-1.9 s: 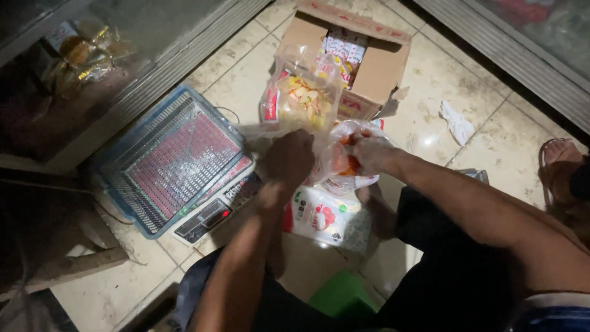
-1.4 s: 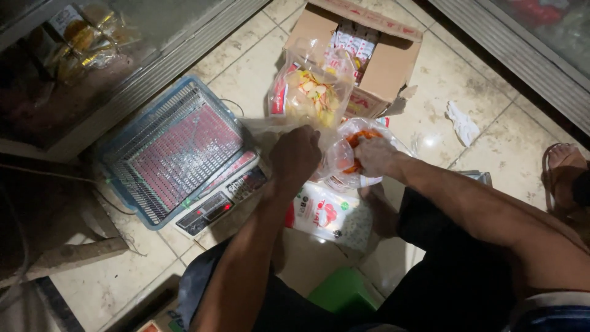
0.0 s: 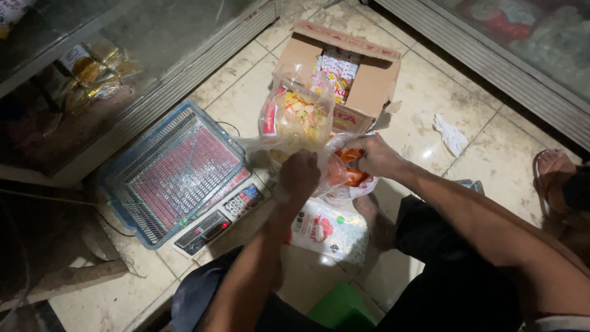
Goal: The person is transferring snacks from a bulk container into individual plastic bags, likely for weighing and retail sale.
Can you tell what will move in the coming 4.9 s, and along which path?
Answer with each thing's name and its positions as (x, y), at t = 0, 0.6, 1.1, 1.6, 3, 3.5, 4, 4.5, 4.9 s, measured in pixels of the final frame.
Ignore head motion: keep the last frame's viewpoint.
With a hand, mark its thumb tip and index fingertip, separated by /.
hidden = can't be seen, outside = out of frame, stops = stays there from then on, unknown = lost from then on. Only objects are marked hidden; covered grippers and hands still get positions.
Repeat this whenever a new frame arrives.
small clear plastic bag of orange snacks: (332, 173) (335, 177) (337, 177) (334, 174) (321, 176) (319, 179) (322, 173) stops
left hand: (310, 154)/(315, 164) (321, 156)/(324, 166) (319, 153)/(327, 161) (316, 157)/(319, 162) (298, 159)/(299, 164) (301, 168)/(300, 171) (304, 155)/(302, 154) stops
right hand: (348, 170)/(342, 156) (331, 165)/(332, 146) (337, 174)/(328, 160) (339, 167)/(339, 156) (346, 185)/(346, 170) (349, 186)/(344, 171) (344, 171)/(345, 166) (328, 178)/(333, 163) (341, 186)/(344, 160)

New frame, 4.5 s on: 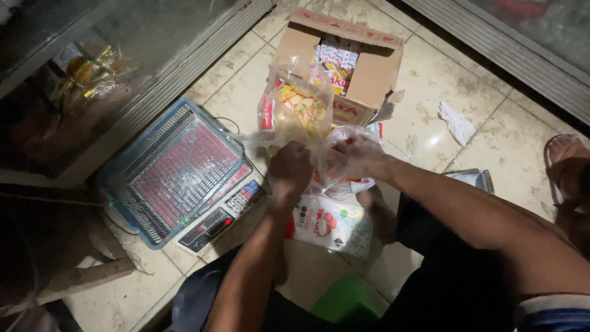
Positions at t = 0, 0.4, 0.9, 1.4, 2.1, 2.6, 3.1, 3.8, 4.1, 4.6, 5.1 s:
left hand: (305, 152)/(306, 151) (306, 152)/(305, 150) (309, 152)/(309, 152) (313, 151)/(313, 153) (316, 152)/(319, 156) (299, 154)/(303, 159) (298, 151)/(301, 156) (301, 153)/(304, 158) (304, 151)/(308, 161) (306, 156)/(310, 161) (310, 149)/(314, 156)
right hand: (331, 172)/(335, 156) (345, 179)/(348, 152) (350, 174)/(350, 166) (357, 159)/(346, 147) (339, 171)/(328, 168) (349, 175)/(336, 151) (346, 179)/(345, 159) (349, 159)/(337, 157) (351, 160)/(334, 158) (347, 154)/(339, 144) (345, 143)/(340, 124)

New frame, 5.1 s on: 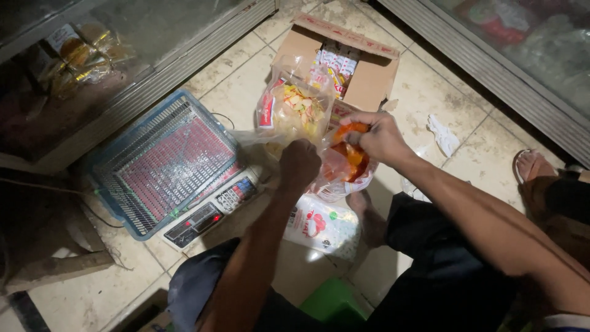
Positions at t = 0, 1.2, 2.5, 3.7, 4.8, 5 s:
small clear plastic bag of orange snacks: (332, 168) (330, 171) (326, 173) (324, 177) (300, 172) (300, 171)
left hand: (312, 148)/(314, 156) (312, 152)/(315, 160) (305, 154)/(309, 160) (313, 151)/(315, 164) (285, 164)/(285, 164) (286, 165)/(286, 163)
right hand: (347, 142)/(342, 124) (354, 150)/(345, 151) (347, 166)/(341, 166) (330, 176)/(319, 169) (336, 169)/(332, 157) (325, 186)/(330, 172)

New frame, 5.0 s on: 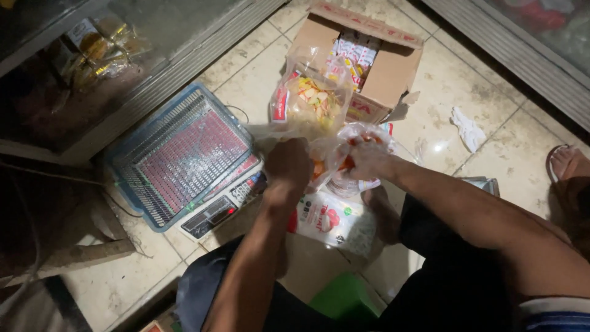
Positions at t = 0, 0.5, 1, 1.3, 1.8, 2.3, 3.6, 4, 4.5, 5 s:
small clear plastic bag of orange snacks: (319, 163) (319, 161) (320, 162) (333, 164) (353, 163) (346, 170) (346, 168) (347, 165) (346, 164) (339, 162)
left hand: (304, 156)/(305, 154) (304, 154)/(304, 152) (307, 153)/(307, 145) (320, 149)/(323, 151) (334, 150)/(337, 154) (327, 153)/(331, 156) (327, 158)/(332, 156) (326, 155)/(332, 157) (326, 151)/(329, 150) (322, 145)/(322, 148)
right hand: (343, 178)/(349, 164) (357, 174)/(345, 158) (361, 158)/(356, 158) (364, 159)/(351, 156) (373, 142)/(371, 128) (357, 160)/(346, 153) (349, 188)/(349, 157) (351, 179)/(351, 163) (345, 157)/(349, 155) (364, 155)/(352, 146)

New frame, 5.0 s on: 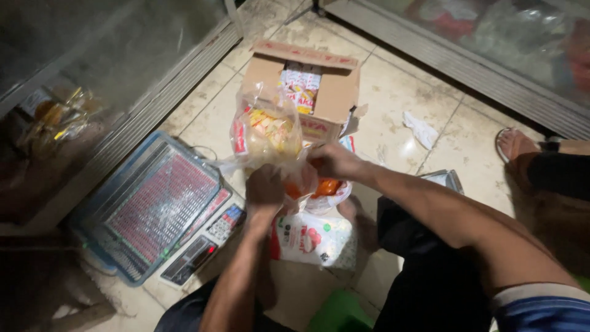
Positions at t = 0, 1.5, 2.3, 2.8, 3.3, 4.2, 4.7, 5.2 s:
small clear plastic bag of orange snacks: (297, 183) (293, 186) (290, 194) (287, 195) (293, 193) (296, 189) (297, 194) (294, 189)
left hand: (276, 170)/(279, 172) (275, 175)/(282, 175) (272, 184)/(273, 173) (270, 183)/(273, 177) (271, 181)/(278, 177) (277, 172)/(281, 178) (279, 173)/(286, 179) (273, 171)/(280, 177)
right hand: (318, 172)/(305, 166) (314, 163)/(305, 161) (319, 195)/(309, 175) (318, 184)/(317, 178) (310, 176)/(307, 175) (322, 169)/(316, 164) (296, 192)/(292, 184) (298, 181)/(298, 160)

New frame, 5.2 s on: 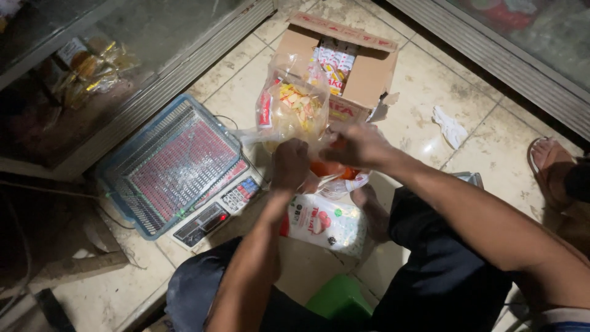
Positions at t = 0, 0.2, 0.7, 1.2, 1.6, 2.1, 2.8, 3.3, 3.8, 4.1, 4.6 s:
small clear plastic bag of orange snacks: (320, 168) (308, 164) (243, 162) (153, 164) (165, 177) (160, 181) (188, 168) (169, 155) (258, 170) (293, 179) (301, 175)
left hand: (301, 147)/(307, 154) (288, 148)/(287, 150) (222, 151)/(215, 148) (178, 179)/(135, 164) (150, 169)/(144, 171) (114, 180)/(96, 176) (180, 172)/(173, 177) (157, 160)/(169, 157) (237, 136)/(229, 138) (298, 148)/(275, 160) (290, 146)/(287, 153)
right hand: (326, 160)/(328, 139) (325, 145)/(326, 148) (262, 128)/(256, 125) (165, 139)/(157, 135) (165, 160)/(172, 143) (179, 143)/(172, 129) (196, 148)/(199, 145) (176, 134)/(170, 131) (278, 152)/(282, 156) (305, 164)/(302, 158) (319, 157)/(309, 156)

